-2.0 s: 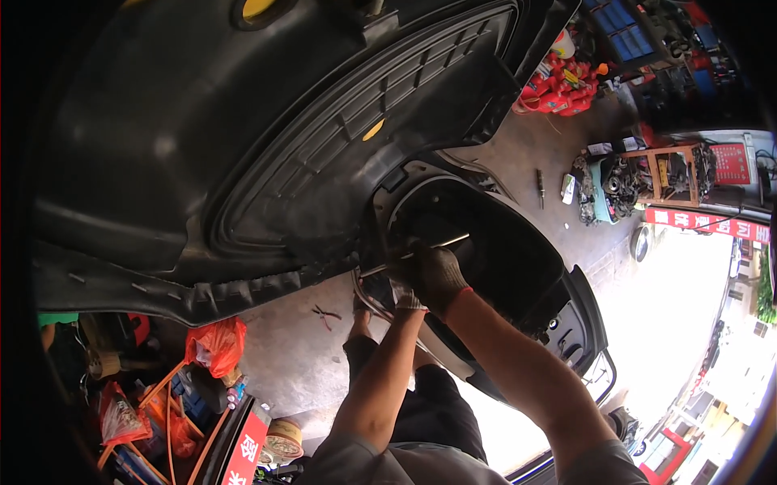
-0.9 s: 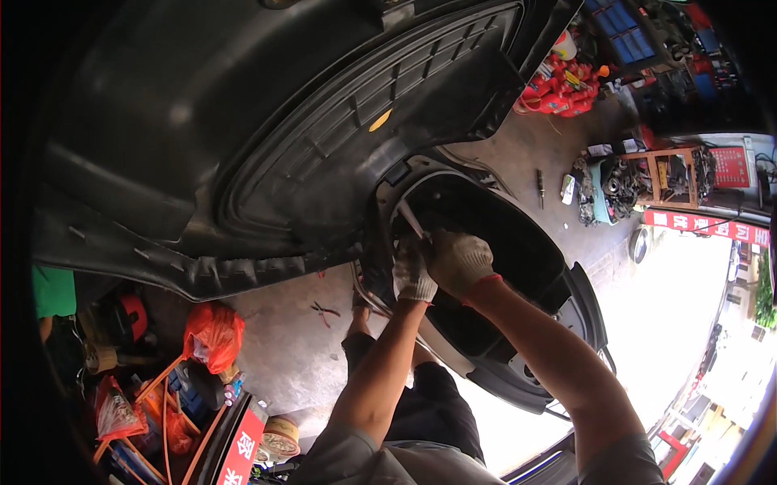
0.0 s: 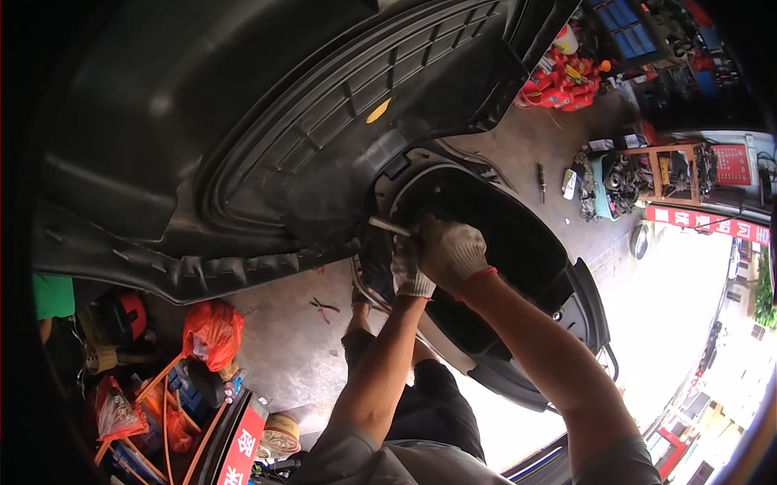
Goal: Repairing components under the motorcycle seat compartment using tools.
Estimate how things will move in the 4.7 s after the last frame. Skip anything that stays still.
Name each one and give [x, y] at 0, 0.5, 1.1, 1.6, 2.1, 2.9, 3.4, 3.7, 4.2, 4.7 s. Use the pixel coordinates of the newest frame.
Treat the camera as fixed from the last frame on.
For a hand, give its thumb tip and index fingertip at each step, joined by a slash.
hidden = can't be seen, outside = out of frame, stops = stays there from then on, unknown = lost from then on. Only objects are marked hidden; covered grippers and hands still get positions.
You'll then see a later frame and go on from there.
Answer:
metal T-handle socket wrench: [410, 233] [422, 244] [410, 247] [415, 246] [431, 245] [425, 239] [433, 244] [414, 236] [416, 228] [408, 232]
left hand: [428, 239]/[421, 230] [424, 242]/[419, 231] [417, 241]/[414, 232] [409, 241]/[407, 236] [422, 239]/[422, 232] [419, 239]/[418, 231] [426, 241]/[424, 230] [418, 242]/[419, 233] [415, 245]/[409, 233] [416, 248]/[406, 241]
right hand: [414, 242]/[425, 231] [423, 232]/[424, 222] [408, 259]/[400, 257] [419, 289]/[416, 282] [433, 276]/[429, 271] [450, 277]/[445, 269] [431, 293]/[426, 280] [447, 261]/[449, 255] [419, 247]/[409, 234] [414, 229]/[402, 240]

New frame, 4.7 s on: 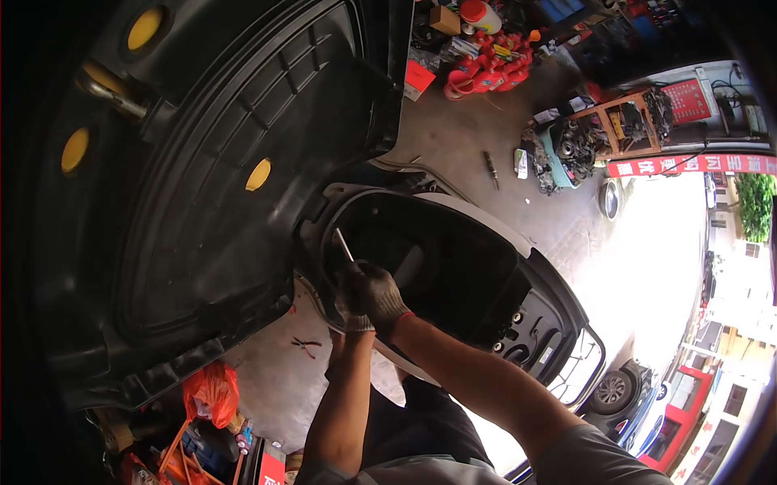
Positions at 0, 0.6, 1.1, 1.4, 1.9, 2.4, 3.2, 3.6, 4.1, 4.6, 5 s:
metal T-handle socket wrench: [353, 262] [357, 261] [370, 269] [362, 281] [352, 278] [457, 369] [499, 455] [523, 458] [543, 420] [587, 397] [607, 298]
left hand: [369, 274]/[358, 268] [377, 269]/[369, 265] [382, 274]/[377, 270] [379, 275]/[373, 266] [376, 277]/[371, 274] [376, 301]/[370, 295] [434, 405]/[429, 391] [528, 353]/[520, 339] [588, 318]/[582, 326] [549, 331]/[535, 327] [560, 342]/[545, 340]
right hand: [351, 263]/[345, 275] [355, 265]/[342, 275] [371, 279]/[367, 269] [364, 290]/[361, 275] [348, 286]/[354, 274] [459, 382]/[449, 383] [502, 464]/[499, 452] [519, 477]/[514, 472] [540, 441]/[540, 434] [573, 393]/[571, 391] [607, 297]/[608, 299]

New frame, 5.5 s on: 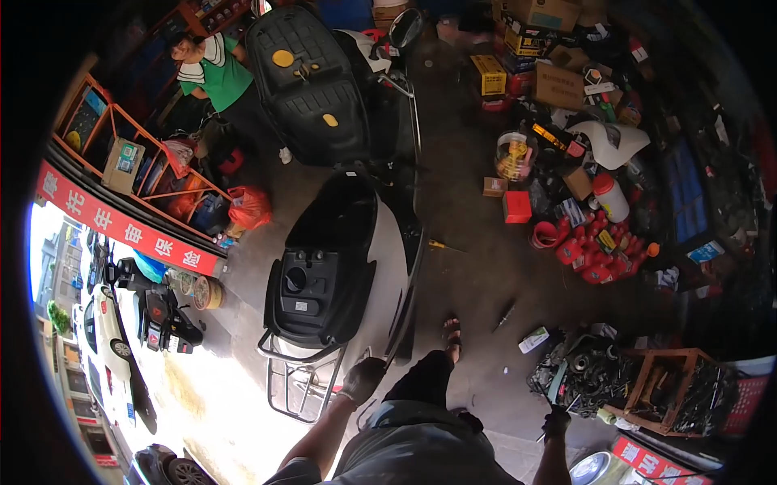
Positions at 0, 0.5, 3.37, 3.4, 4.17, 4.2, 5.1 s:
metal T-handle socket wrench: [557, 409] [599, 325] [450, 176] [446, 179] [348, 247] [347, 251] [356, 248]
left hand: [382, 374]/[384, 367] [411, 280]/[410, 276] [428, 255]/[430, 256] [430, 257]/[431, 258] [324, 324]/[327, 314] [320, 326]/[323, 317] [328, 327]/[332, 315]
right hand: [556, 406]/[552, 407] [589, 321]/[584, 326] [469, 156]/[463, 159] [464, 157]/[459, 160] [370, 192]/[363, 201] [365, 194]/[358, 203] [363, 195]/[363, 204]

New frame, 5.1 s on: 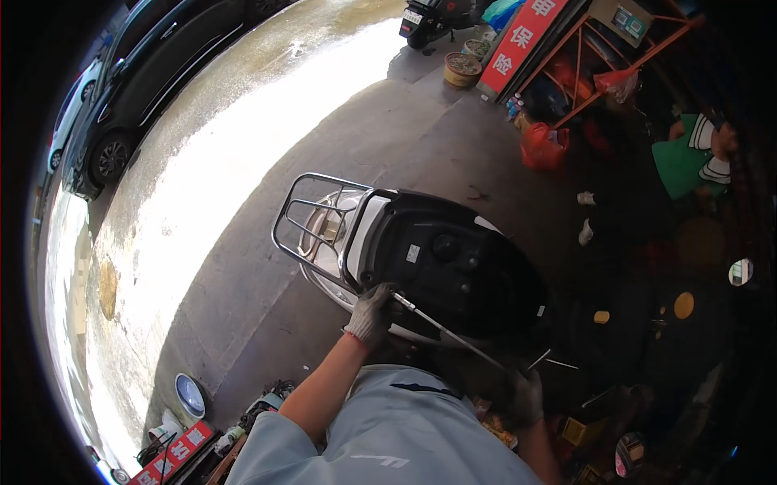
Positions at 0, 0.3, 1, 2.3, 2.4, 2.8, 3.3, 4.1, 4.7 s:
metal T-handle socket wrench: [461, 341] [471, 358] [462, 422] outside [380, 481] [327, 456] [289, 436] [144, 370] hidden
left hand: [385, 283]/[398, 285] [403, 300]/[408, 301] [419, 340]/[434, 347] [450, 429]/[454, 427] [454, 435]/[453, 429] [411, 441]/[413, 435] [375, 433]/[375, 430] [201, 405]/[209, 403] [143, 392]/[149, 391]
right hand: [511, 370]/[503, 365] [515, 380]/[507, 374] [473, 445]/[470, 436] [410, 484]/[417, 483] [409, 471]/[412, 476] [371, 463]/[365, 464] [303, 449]/[311, 450] [135, 354]/[141, 359] [138, 293]/[143, 290]

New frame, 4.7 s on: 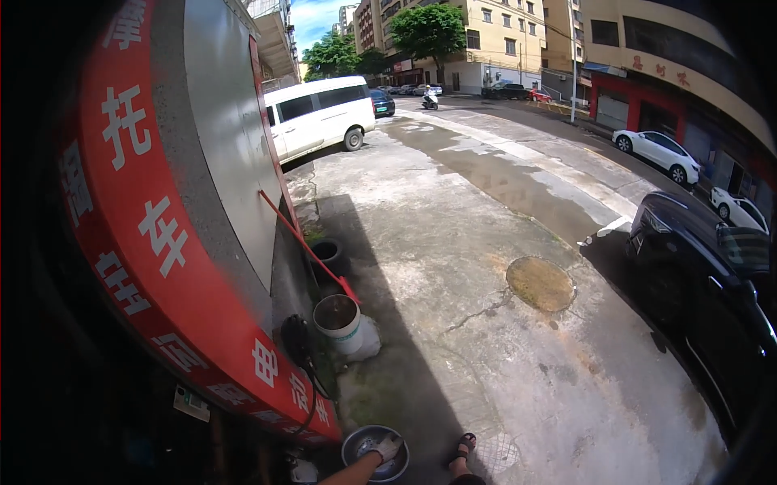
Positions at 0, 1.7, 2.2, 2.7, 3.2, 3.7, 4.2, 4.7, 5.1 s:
metal T-handle socket wrench: hidden [372, 182] [348, 183] [331, 184] [292, 183] [267, 191] [247, 205] stops
left hand: [401, 442]/[400, 442] [332, 250]/[330, 256] [306, 207]/[306, 213] [295, 208]/[294, 215] [294, 209]/[296, 213] [274, 210]/[277, 212] [290, 196]/[292, 197] stops
right hand: outside [369, 186]/[372, 189] [357, 195]/[358, 196] [326, 183]/[327, 185] [290, 183]/[292, 184] [266, 192]/[268, 191] [246, 206]/[248, 204] stops

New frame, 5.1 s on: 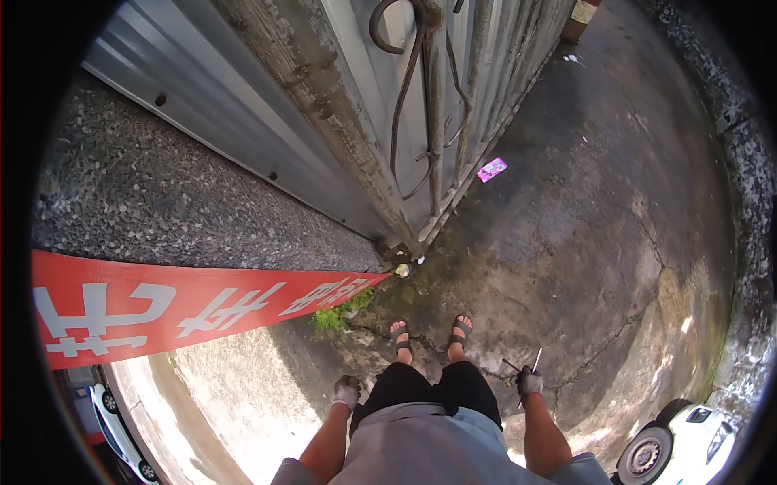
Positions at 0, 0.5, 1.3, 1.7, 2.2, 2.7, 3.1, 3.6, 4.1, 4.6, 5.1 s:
metal T-handle socket wrench: [523, 370] [506, 324] [242, 326] [250, 253] [238, 219] [231, 188] [215, 114] [217, 86] [228, 57] [241, 22] [255, 25]
left hand: [355, 379]/[358, 382] [335, 401]/[339, 402] [285, 418]/[290, 417] [234, 380]/[237, 379] [181, 295]/[183, 297] [155, 181]/[157, 186] [170, 169]/[170, 171] [175, 98]/[176, 100] [187, 77]/[188, 80] [204, 49]/[204, 51] [213, 20]/[213, 23]
right hand: [525, 366]/[521, 373] [496, 330]/[497, 334] [238, 321]/[248, 325] [247, 260]/[257, 261] [233, 228]/[241, 230] [225, 192]/[231, 196] [211, 118]/[215, 120] [213, 87]/[217, 89] [223, 59]/[225, 61] [239, 23]/[241, 24] [249, 28]/[250, 29]

